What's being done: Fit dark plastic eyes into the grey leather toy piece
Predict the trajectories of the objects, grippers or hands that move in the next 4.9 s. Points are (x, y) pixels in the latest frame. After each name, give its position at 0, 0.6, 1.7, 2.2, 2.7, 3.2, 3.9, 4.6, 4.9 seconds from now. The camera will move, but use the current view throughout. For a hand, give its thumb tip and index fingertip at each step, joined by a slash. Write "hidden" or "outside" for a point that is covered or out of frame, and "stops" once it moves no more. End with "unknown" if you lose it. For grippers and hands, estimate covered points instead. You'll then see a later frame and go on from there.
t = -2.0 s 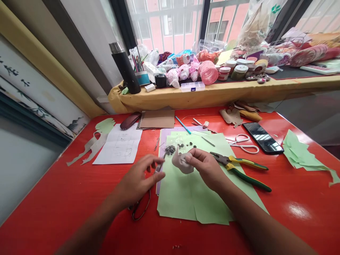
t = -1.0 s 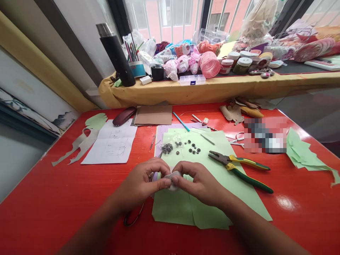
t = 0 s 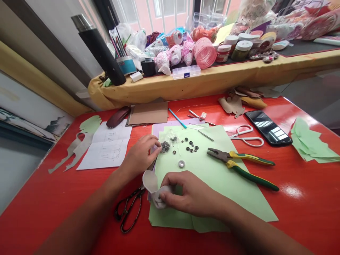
grey leather toy piece: (156, 191) (155, 192) (155, 193) (157, 193) (164, 192) (163, 191) (165, 193) (160, 196) (157, 195)
left hand: (160, 148)/(160, 148) (160, 145)/(168, 149) (169, 152)/(173, 149) (167, 151)/(171, 147) (161, 196)/(161, 185) (162, 191)/(158, 193) (162, 191)/(159, 194) (160, 182)/(159, 182) (175, 139)/(176, 141)
right hand: (162, 196)/(165, 197) (163, 197)/(164, 198) (163, 196)/(166, 198) (162, 195)/(167, 197) (162, 188)/(167, 193) (161, 189)/(165, 192) (161, 193)/(168, 192) (161, 195)/(165, 193) (162, 197)/(163, 196)

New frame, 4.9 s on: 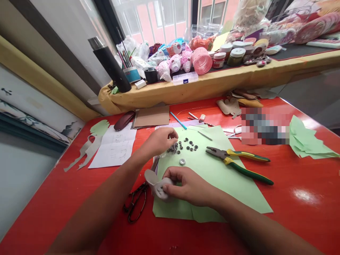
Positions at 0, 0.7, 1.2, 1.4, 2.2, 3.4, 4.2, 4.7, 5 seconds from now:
grey leather toy piece: (160, 186) (161, 185) (161, 186) (161, 186) (165, 185) (164, 187) (164, 188) (164, 193) (165, 192)
left hand: (175, 139)/(177, 140) (185, 140)/(185, 142) (184, 140)/(184, 142) (183, 139)/(183, 140) (160, 181)/(165, 183) (160, 186)/(161, 185) (159, 185)/(160, 187) (162, 189)/(160, 191) (163, 188)/(160, 190)

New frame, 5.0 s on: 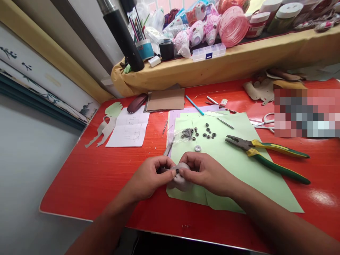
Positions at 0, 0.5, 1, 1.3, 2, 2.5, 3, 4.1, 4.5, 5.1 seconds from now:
grey leather toy piece: (180, 176) (180, 171) (181, 178) (180, 177) (189, 178) (188, 175) (189, 179) (187, 169) (188, 166) (190, 169)
dark round plastic eye: (177, 171) (178, 166) (179, 166) (179, 167) (182, 164) (185, 162) (185, 167) (181, 159) (182, 163) (184, 167)
left hand: (179, 172)/(175, 174) (176, 167)/(173, 169) (180, 166)/(179, 168) (182, 167)/(177, 169) (183, 166)/(180, 167) (186, 164)/(186, 165) (187, 169)/(190, 169) (183, 160)/(185, 158) (181, 164)/(180, 167) (183, 168)/(181, 170)
right hand: (178, 172)/(182, 173) (176, 174)/(181, 169) (179, 182)/(184, 172) (183, 177)/(183, 172) (186, 167)/(187, 164) (192, 160)/(189, 163) (187, 179)/(191, 168) (189, 161)/(186, 158) (187, 161)/(185, 161) (184, 167)/(187, 168)

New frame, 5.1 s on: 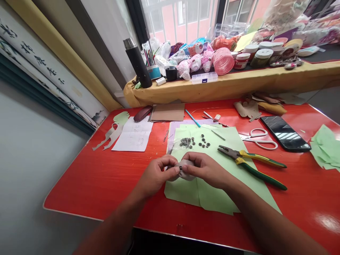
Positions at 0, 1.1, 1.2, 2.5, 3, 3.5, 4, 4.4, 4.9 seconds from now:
grey leather toy piece: (185, 170) (176, 159) (176, 158) (177, 158) (176, 157) (177, 159) (177, 161) stops
dark round plastic eye: (181, 168) (174, 159) (174, 159) hidden hidden hidden hidden hidden hidden
left hand: (180, 168)/(178, 171) (173, 160)/(170, 164) (172, 159)/(170, 164) (178, 161)/(178, 164) (178, 159)/(177, 165) stops
right hand: (180, 167)/(183, 169) (183, 157)/(183, 157) (183, 157)/(183, 159) (183, 161)/(180, 161) (183, 161)/(180, 160) (183, 161)/(180, 161) (183, 160)/(181, 161) stops

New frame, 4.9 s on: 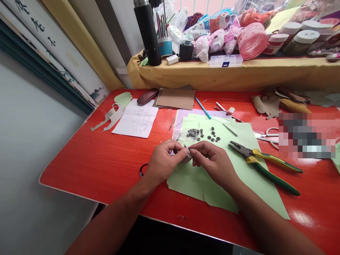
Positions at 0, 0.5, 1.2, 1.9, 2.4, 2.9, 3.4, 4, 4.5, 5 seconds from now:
grey leather toy piece: (187, 154) (188, 155) (186, 155) (197, 168) (198, 171) (196, 175) (194, 176) (193, 176) (193, 175) (198, 178)
dark round plastic eye: hidden hidden hidden (193, 169) (192, 165) (189, 173) (188, 174) (187, 171) (185, 168) (188, 170)
left hand: (188, 149)/(184, 156) (188, 150)/(184, 156) (187, 152)/(183, 158) (192, 166)/(189, 170) (192, 164)/(188, 168) (189, 170)/(184, 173) (189, 171)/(184, 174) (189, 171)/(184, 174) (188, 167)/(181, 169) (191, 170)/(186, 172)
right hand: (190, 151)/(190, 153) (191, 152)/(190, 153) (191, 156)/(189, 157) (199, 147)/(195, 143) (194, 159)/(194, 167) (193, 163)/(196, 164) (190, 173)/(190, 176) (191, 171)/(191, 176) (191, 174)/(191, 172) (196, 176)/(193, 174)

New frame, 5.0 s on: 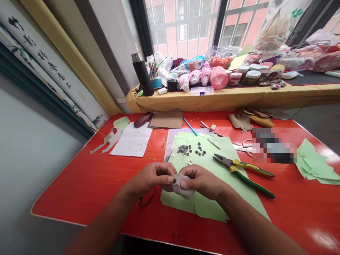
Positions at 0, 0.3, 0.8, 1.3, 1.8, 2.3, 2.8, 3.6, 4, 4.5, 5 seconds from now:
grey leather toy piece: (183, 186) (183, 187) (175, 173) (175, 174) (178, 176) (188, 181) (185, 183) (182, 180) (181, 180) (180, 180) (180, 177)
dark round plastic eye: (174, 181) (174, 181) (171, 160) (168, 157) (178, 170) (182, 176) (179, 180) (177, 177) stops
left hand: (176, 179)/(173, 182) (175, 180)/(173, 183) (172, 159)/(174, 163) (169, 156)/(174, 158) (179, 168)/(177, 174) (184, 174)/(180, 178) (180, 177)/(177, 181) (179, 175)/(175, 179) (179, 174)/(174, 179) (178, 177)/(173, 180) (179, 173)/(174, 178)
right hand: (180, 184)/(180, 184) (180, 184)/(180, 184) (193, 154)/(179, 168) (187, 161)/(179, 165) (188, 160)/(183, 169) (184, 174)/(185, 179) (179, 179)/(182, 181) (177, 179)/(181, 180) (176, 176)/(179, 180) (175, 177)/(180, 181) (176, 175)/(180, 178)

